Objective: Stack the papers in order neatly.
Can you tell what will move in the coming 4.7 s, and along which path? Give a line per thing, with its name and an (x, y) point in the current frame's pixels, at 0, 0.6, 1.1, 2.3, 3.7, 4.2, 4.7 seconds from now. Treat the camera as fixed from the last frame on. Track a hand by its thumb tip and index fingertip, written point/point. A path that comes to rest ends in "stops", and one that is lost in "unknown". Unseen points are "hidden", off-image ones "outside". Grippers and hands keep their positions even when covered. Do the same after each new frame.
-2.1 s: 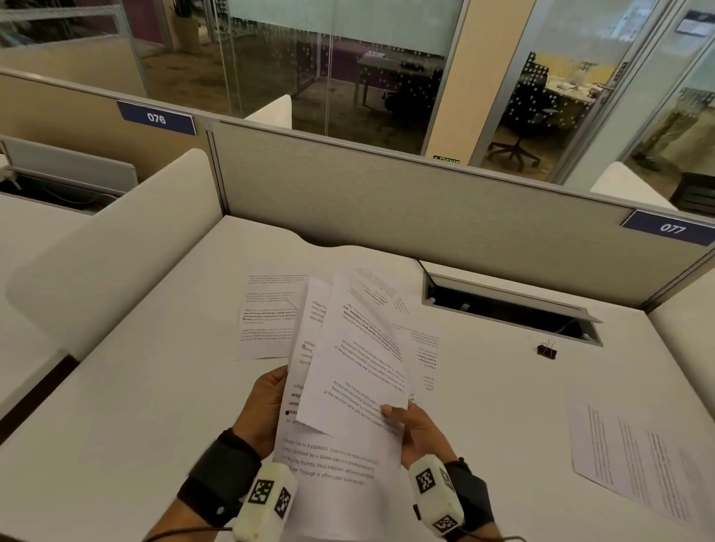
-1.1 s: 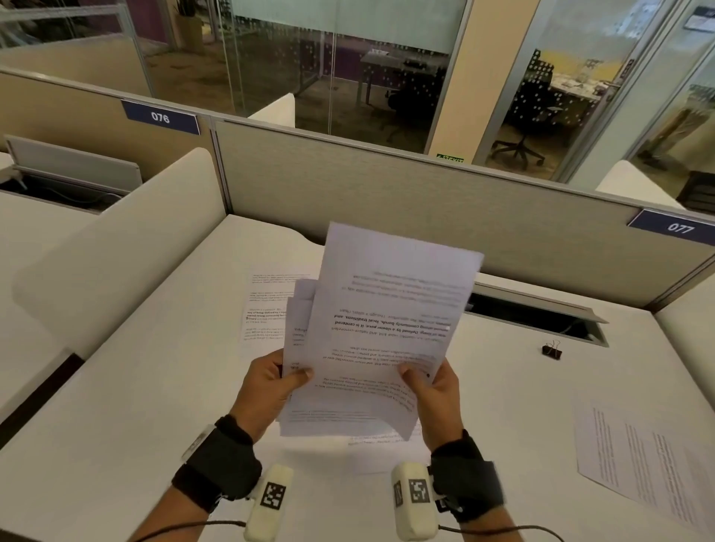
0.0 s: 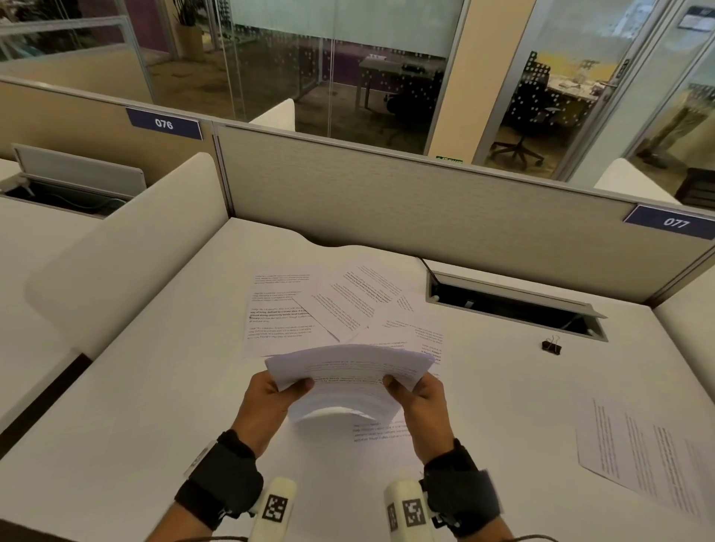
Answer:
stack of printed papers: (349, 380) (368, 395) (427, 403) (366, 416) (316, 393) (325, 372) (307, 371)
printed sheet of paper: (650, 460) (650, 460) (650, 460) (590, 429) (493, 438) (484, 430) (393, 410)
left hand: (311, 380)/(311, 359) (330, 400)/(333, 389) (406, 409)/(393, 398) (344, 440)/(340, 434) (295, 411)/(293, 403) (302, 389)/(300, 382) (285, 388)/(282, 380)
right hand: (386, 380)/(382, 362) (406, 400)/(399, 388) (482, 409)/(478, 393) (498, 466)/(517, 431) (509, 423)/(514, 413) (502, 398)/(506, 400) (423, 395)/(436, 393)

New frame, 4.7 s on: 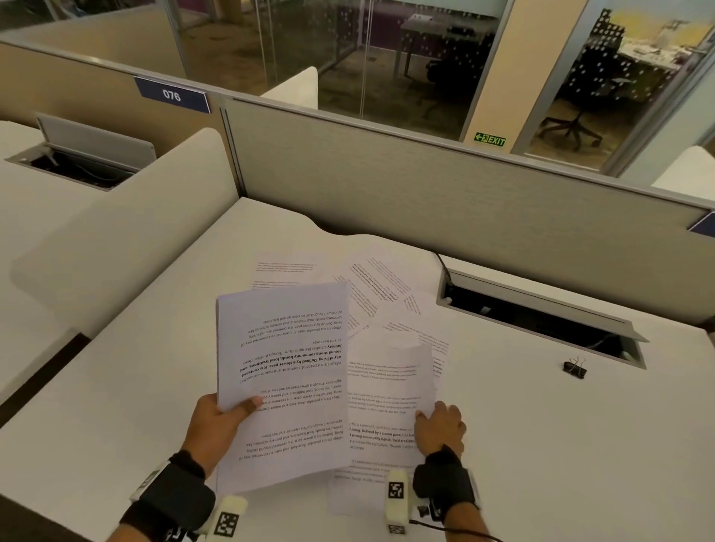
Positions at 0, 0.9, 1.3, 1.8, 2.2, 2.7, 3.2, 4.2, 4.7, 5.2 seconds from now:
stack of printed papers: (285, 382) (292, 378) (298, 385) (300, 377) (296, 345) (287, 344) (365, 391) (376, 383) (368, 410) (367, 397)
printed sheet of paper: (382, 425) (396, 413) (436, 413) (454, 402) (404, 449) (396, 459) (390, 419) (399, 414) hidden hidden
printed sheet of paper: (374, 338) (410, 322) (430, 303) (407, 258) (290, 394) (305, 403) (314, 351) hidden hidden hidden
printed sheet of paper: (436, 352) (443, 338) (480, 309) (461, 295) (444, 282) (365, 309) (399, 270) (370, 268) hidden hidden
left hand: (260, 398)/(257, 390) (268, 393)/(265, 385) (276, 402)/(274, 387) (286, 392)/(282, 380) (296, 392)/(292, 395) (305, 389)/(305, 380) (318, 383)/(329, 399) (341, 396)/(330, 360) (336, 401)/(338, 366) (338, 385)/(334, 367)
right hand: (417, 411)/(433, 409) (418, 418)/(423, 412) (469, 393)/(468, 386) (489, 379)/(481, 374) (446, 405)/(432, 392) (435, 420)/(426, 406) (429, 395)/(418, 380) (427, 388)/(431, 365) (417, 389)/(416, 364) (414, 393)/(410, 374)

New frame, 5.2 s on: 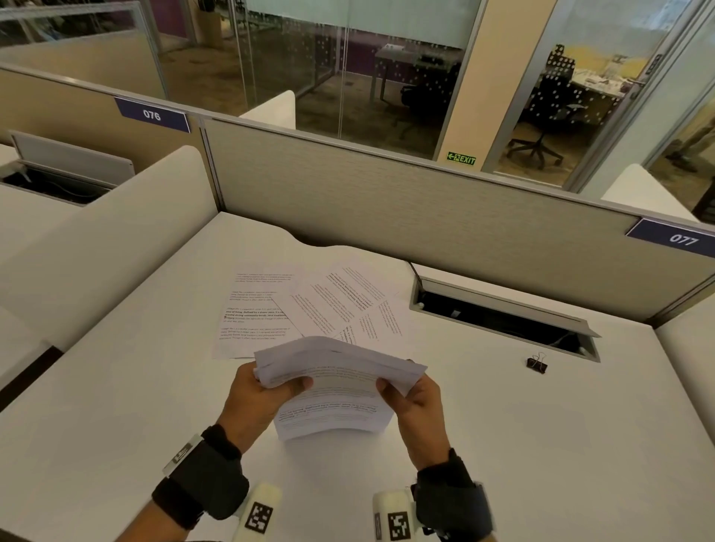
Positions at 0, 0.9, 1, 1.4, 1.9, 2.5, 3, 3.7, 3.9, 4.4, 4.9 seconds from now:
stack of printed papers: (337, 387) (334, 397) (334, 398) (312, 385) (324, 377) (325, 381) (335, 408) (302, 414) (286, 405) (209, 414) (170, 425)
left hand: (311, 377)/(305, 358) (295, 378)/(307, 363) (313, 387)/(311, 370) (268, 365)/(265, 351) (266, 362)/(266, 348) (269, 385)/(260, 363) (268, 406)/(274, 394) (214, 415)/(215, 405) (194, 433)/(169, 418) (193, 446)/(180, 423) (156, 447)/(148, 425)
right hand: (380, 381)/(377, 365) (369, 393)/(376, 372) (366, 398)/(368, 380) (390, 425)/(389, 428) (391, 418)/(383, 402) (407, 404)/(397, 395) (397, 411)/(390, 405) (369, 410)/(362, 415) (348, 407)/(342, 408) (277, 420)/(272, 418) (264, 409)/(284, 382)

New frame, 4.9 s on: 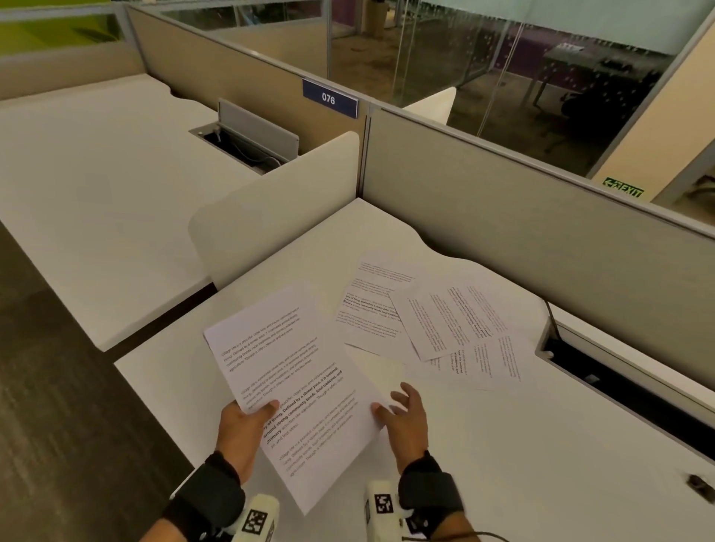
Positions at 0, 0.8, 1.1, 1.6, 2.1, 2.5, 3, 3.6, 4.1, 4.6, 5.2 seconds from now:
stack of printed papers: (293, 391) (292, 333) (311, 352) (345, 388) (376, 435) (394, 463) (397, 462) (411, 461) (388, 459) (381, 466) (368, 463)
printed sheet of paper: (374, 302) (381, 304) (398, 339) (443, 448) outside stops
printed sheet of paper: (450, 317) (451, 317) (457, 352) (520, 455) outside outside outside outside outside (531, 532) outside
printed sheet of paper: (483, 358) (495, 367) (515, 403) (585, 529) outside outside outside outside (627, 528) (512, 497) (540, 501)
left hand: (279, 406)/(277, 384) (276, 348)/(275, 324) (295, 365)/(297, 340) (326, 400)/(328, 376) (360, 449)/(360, 421) (381, 477)/(377, 440) (385, 481)/(379, 445) (399, 478)/(392, 444) (376, 477)/(367, 441) (366, 483)/(359, 449) (353, 481)/(347, 450)
right hand: (370, 407)/(392, 387) (389, 387)/(410, 359) (405, 447)/(429, 409) outside/(484, 523) outside outside outside outside outside outside outside/(580, 541)

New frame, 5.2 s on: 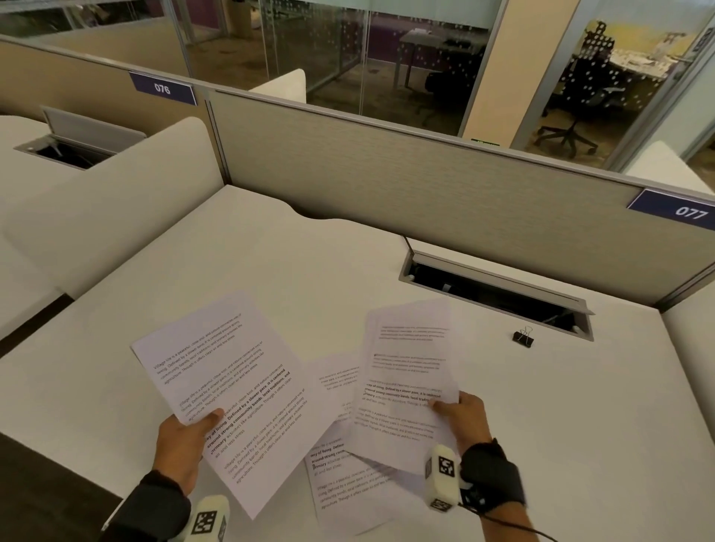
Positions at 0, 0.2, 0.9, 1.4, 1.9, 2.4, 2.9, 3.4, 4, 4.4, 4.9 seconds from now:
stack of printed papers: (237, 397) (223, 396) (209, 396) (238, 378) (293, 358) (385, 365) (408, 339) (388, 387) (387, 385) (399, 393) (392, 372)
printed sheet of paper: (344, 458) (344, 458) (308, 448) (381, 387) (327, 307) hidden hidden hidden hidden hidden hidden
printed sheet of paper: (393, 391) (335, 372) (351, 438) (425, 384) (433, 357) hidden hidden hidden hidden hidden hidden
printed sheet of paper: (404, 386) (389, 404) (357, 438) (429, 389) (426, 361) (406, 360) (420, 338) hidden hidden hidden hidden
left hand: (222, 415)/(215, 392) (211, 418)/(202, 393) (199, 417)/(189, 396) (224, 396)/(216, 372) (304, 366)/(305, 347) (355, 362)/(362, 357) (373, 364)/(370, 335) (363, 372)/(361, 349) (355, 378)/(361, 362) (369, 366)/(377, 367) (310, 352)/(312, 345)
right hand: (429, 408)/(428, 400) (423, 403)/(420, 408) (397, 446)/(399, 431) (453, 397)/(450, 390) (474, 365)/(469, 351) (441, 381)/(438, 364) (438, 372)/(443, 357) (426, 382)/(428, 362) (419, 392)/(420, 368) (446, 362)/(440, 345) (478, 368)/(464, 374)

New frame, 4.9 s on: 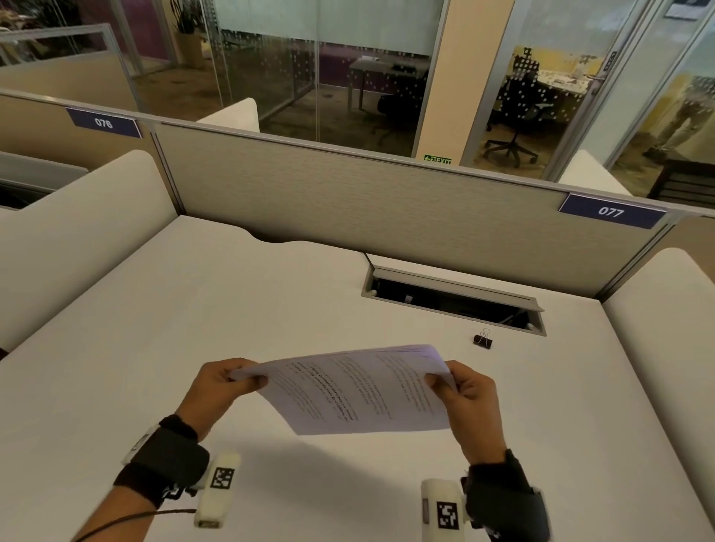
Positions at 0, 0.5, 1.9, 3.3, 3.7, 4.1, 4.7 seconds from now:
stack of printed papers: (352, 389) (345, 374) (373, 361) (350, 399) (355, 400) (346, 398) (328, 360)
left hand: (269, 379)/(270, 372) (291, 386)/(281, 364) (292, 381)/(288, 379) (325, 383)/(319, 365) (324, 384)/(323, 366) (315, 390)/(316, 385) (299, 373)/(294, 353)
right hand: (433, 375)/(420, 382) (419, 392)/(412, 386) (424, 394)/(420, 385) (385, 398)/(384, 386) (387, 405)/(385, 384) (375, 423)/(375, 418) (383, 417)/(378, 404)

